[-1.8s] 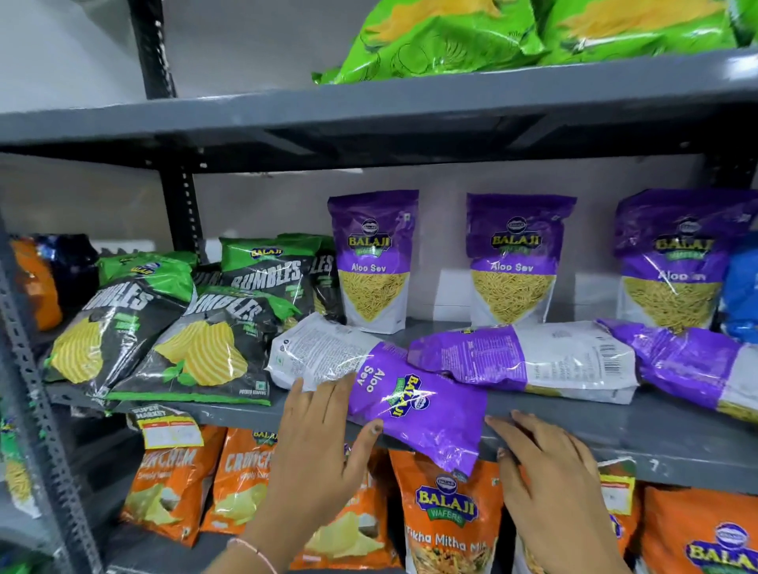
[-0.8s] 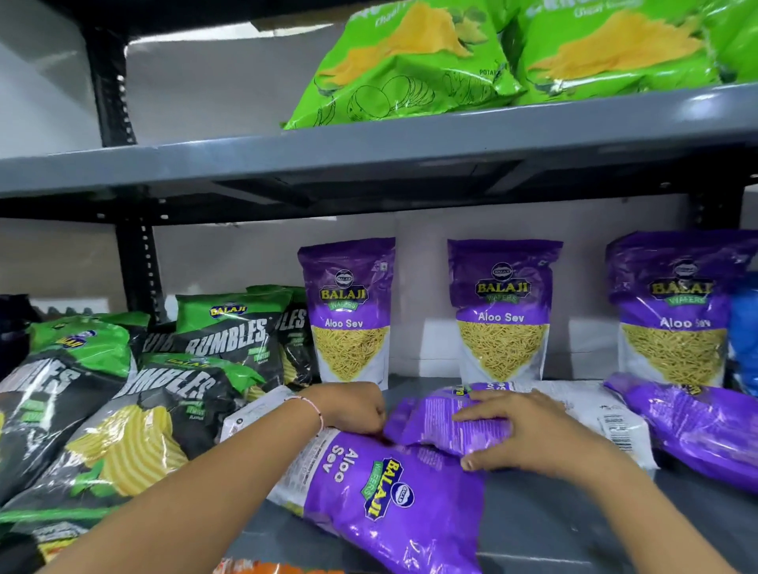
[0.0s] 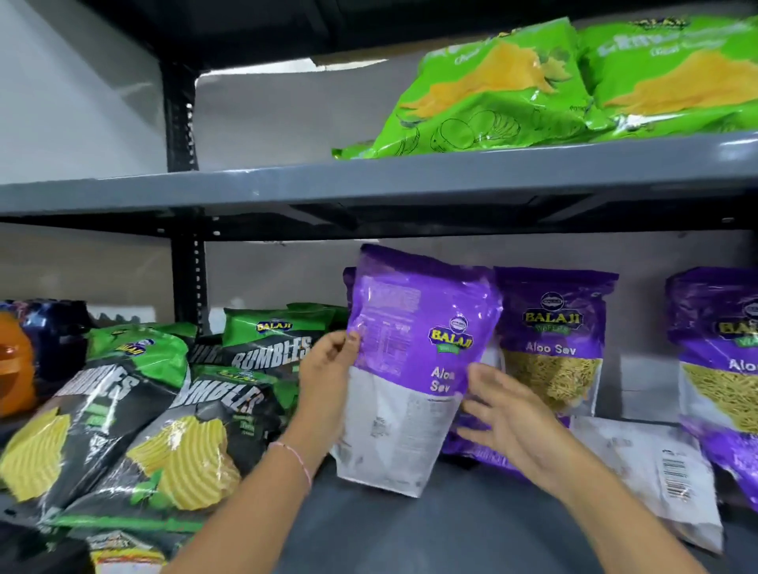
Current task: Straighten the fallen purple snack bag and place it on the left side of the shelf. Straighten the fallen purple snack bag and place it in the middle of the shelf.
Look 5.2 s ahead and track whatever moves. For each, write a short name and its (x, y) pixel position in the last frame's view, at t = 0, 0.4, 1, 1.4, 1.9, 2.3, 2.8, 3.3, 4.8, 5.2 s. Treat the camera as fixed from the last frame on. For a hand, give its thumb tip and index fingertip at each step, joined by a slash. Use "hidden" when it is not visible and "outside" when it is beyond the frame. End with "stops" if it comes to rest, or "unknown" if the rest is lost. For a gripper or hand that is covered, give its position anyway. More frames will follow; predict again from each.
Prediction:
purple Aloo Sev snack bag: (411, 367) (394, 379) (371, 379) (389, 380) (406, 397) (403, 403) (408, 429) stops
purple Aloo Sev snack bag: (586, 462) (586, 462) (586, 462) (586, 462) (586, 462) (586, 462) (577, 467) (586, 395) (596, 434) (607, 442)
left hand: (358, 340)/(366, 342) (353, 399)/(333, 394) (360, 401)/(347, 394) (370, 398)/(371, 390) (378, 444)/(364, 416) (357, 451)/(318, 418) (625, 504)/(630, 505) (537, 436)/(548, 408) (612, 483)/(571, 470) (604, 506)/(561, 477)
right hand: (468, 374)/(454, 373) (441, 388)/(427, 394) (424, 404)/(429, 393) (406, 452)/(414, 409) (421, 505)/(435, 442) (477, 457)/(480, 419) (565, 406)/(583, 415) (608, 403)/(625, 389) (643, 484)/(678, 449) (652, 530)/(677, 491)

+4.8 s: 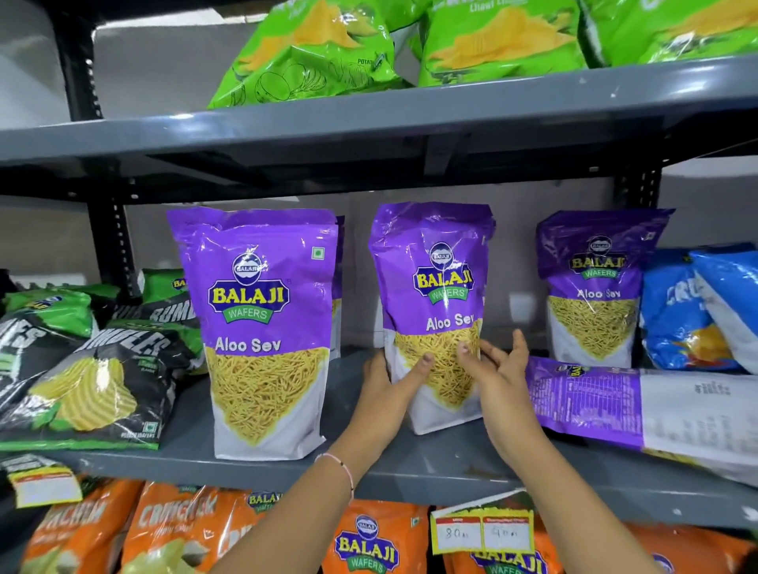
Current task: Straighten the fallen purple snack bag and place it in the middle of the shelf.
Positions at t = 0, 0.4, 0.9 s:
purple Aloo Sev snack bag: (435, 317) (429, 317) (456, 294)
left hand: (432, 349)/(417, 348) (410, 360)/(401, 351) (424, 353)/(415, 336)
right hand: (457, 349)/(497, 325) (442, 374)/(468, 347) (469, 359)/(488, 325)

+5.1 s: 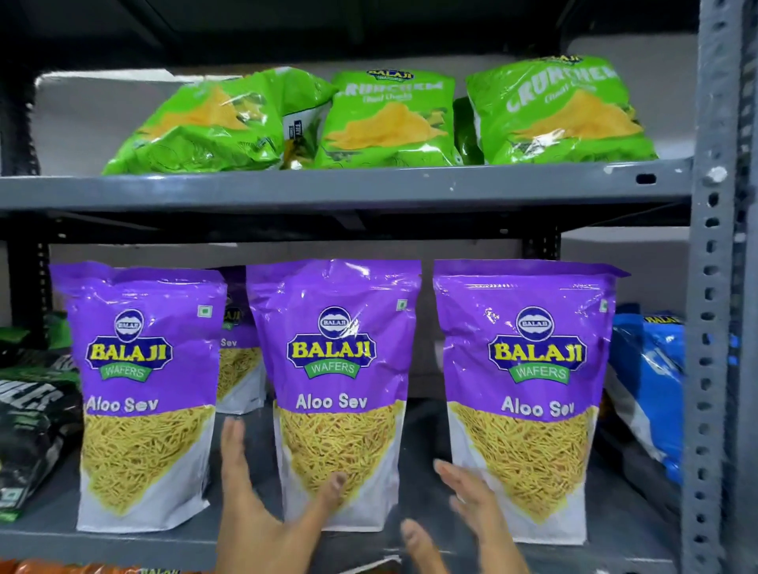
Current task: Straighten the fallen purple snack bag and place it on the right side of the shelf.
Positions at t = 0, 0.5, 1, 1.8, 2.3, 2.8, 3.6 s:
purple Aloo Sev snack bag: (144, 396) (144, 396) (144, 396) (166, 390) (64, 409) (93, 423) (176, 386)
purple Aloo Sev snack bag: (336, 394) (327, 390) (223, 401) stops
purple Aloo Sev snack bag: (527, 400) (527, 400) (527, 400) (527, 400) (484, 412) (497, 432) (522, 393)
left hand: (354, 498)/(260, 409) (344, 493)/(305, 447) (198, 508)/(71, 408) (205, 485)/(107, 411) (102, 522)/(1, 448) (117, 552)/(21, 485) (189, 503)/(97, 441)
right hand: (393, 549)/(430, 461) (369, 508)/(392, 439) (426, 496)/(428, 447) (407, 492)/(443, 459) (390, 525)/(532, 446) (398, 572)/(572, 474) (451, 545)/(585, 461)

